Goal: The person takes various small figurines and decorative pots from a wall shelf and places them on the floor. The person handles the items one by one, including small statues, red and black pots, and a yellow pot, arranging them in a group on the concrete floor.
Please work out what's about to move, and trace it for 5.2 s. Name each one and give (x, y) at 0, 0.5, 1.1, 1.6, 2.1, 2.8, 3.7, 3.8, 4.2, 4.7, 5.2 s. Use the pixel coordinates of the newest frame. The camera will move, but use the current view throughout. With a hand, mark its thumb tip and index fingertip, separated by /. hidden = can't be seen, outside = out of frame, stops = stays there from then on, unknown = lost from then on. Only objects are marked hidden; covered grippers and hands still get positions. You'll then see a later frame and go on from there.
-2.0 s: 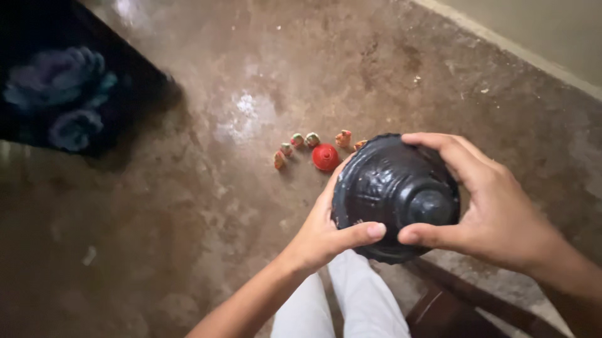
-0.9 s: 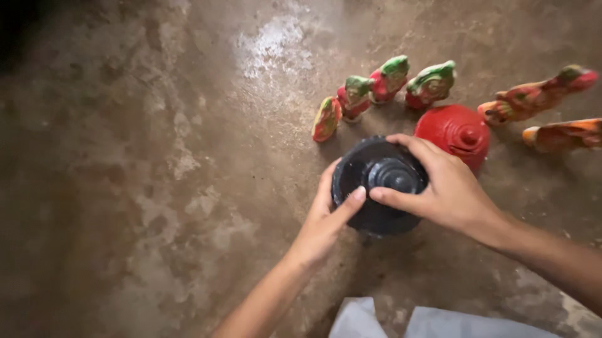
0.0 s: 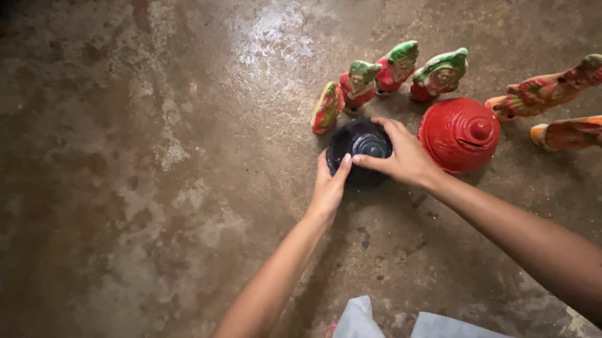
left hand: (346, 157)/(336, 146) (336, 161)/(313, 154) unknown

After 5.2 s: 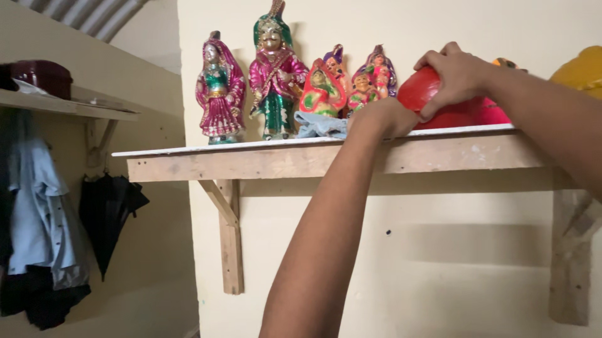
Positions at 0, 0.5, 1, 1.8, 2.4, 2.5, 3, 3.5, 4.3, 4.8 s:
smooth round red coin pot: (437, 98) (467, 45) hidden hidden hidden hidden hidden hidden hidden hidden
left hand: (417, 119)/(395, 122) (420, 88)/(385, 54) (436, 298)/(354, 179) unknown
right hand: (428, 119)/(419, 65) (439, 73)/outside (472, 325)/(469, 123) unknown

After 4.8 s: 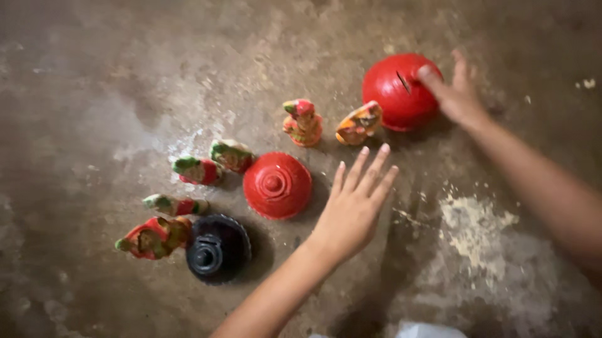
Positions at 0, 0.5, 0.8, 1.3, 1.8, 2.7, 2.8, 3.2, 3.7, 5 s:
smooth round red coin pot: (402, 90) (392, 98) stops
left hand: (368, 209)/(392, 168) (383, 224)/(420, 178) unknown
right hand: (424, 72)/(460, 50) (493, 127)/(505, 94) unknown

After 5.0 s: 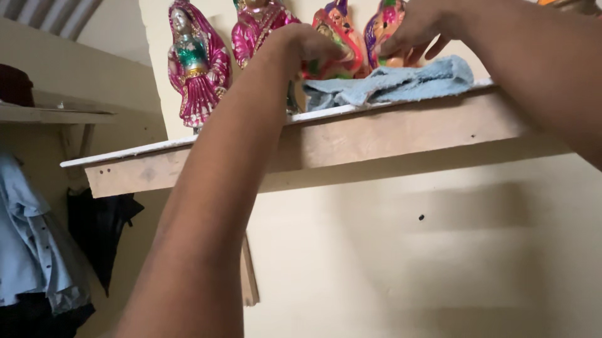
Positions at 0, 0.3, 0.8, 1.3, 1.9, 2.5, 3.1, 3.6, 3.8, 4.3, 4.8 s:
small red and green figurine: (331, 49) (322, 51) (315, 15) hidden hidden hidden hidden hidden hidden hidden hidden
small orange figurine with pink and green turban: (399, 39) (373, 44) (400, 18) (341, 123) outside hidden hidden hidden hidden hidden hidden
left hand: (342, 56)/(330, 66) (347, 60)/(330, 56) (331, 8)/outside outside unknown
right hand: (381, 57)/(394, 55) (375, 59)/(384, 58) (382, 30)/(384, 32) (359, 62)/(356, 56) outside unknown

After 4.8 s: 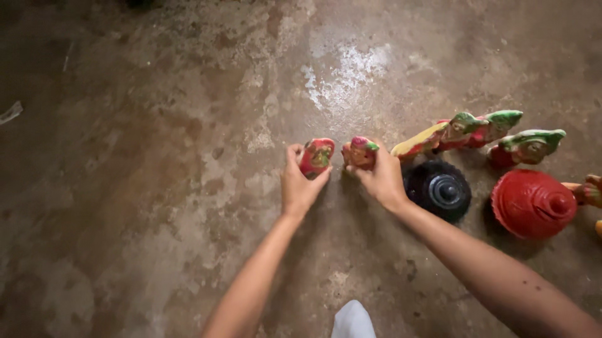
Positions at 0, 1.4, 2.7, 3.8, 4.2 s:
left hand: (330, 167)/(303, 149) (336, 184)/(291, 148) unknown
right hand: (349, 167)/(361, 141) (362, 185)/(385, 152) unknown

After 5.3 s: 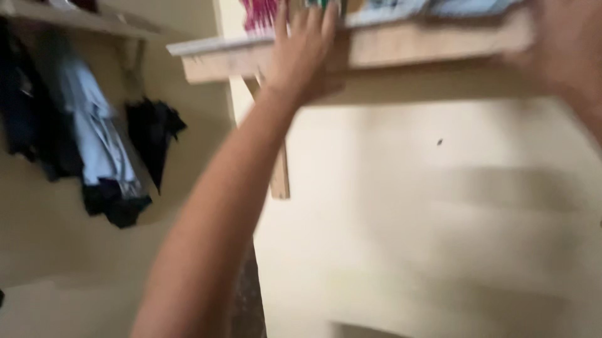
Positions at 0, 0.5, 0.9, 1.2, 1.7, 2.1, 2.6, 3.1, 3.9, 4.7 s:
orange female figurine with purple veil: outside outside outside (461, 4) (467, 6) outside outside outside outside hidden
left hand: (338, 83)/(329, 0) (339, 76)/(340, 60) (380, 23)/outside outside (433, 5)/outside outside outside outside outside unknown

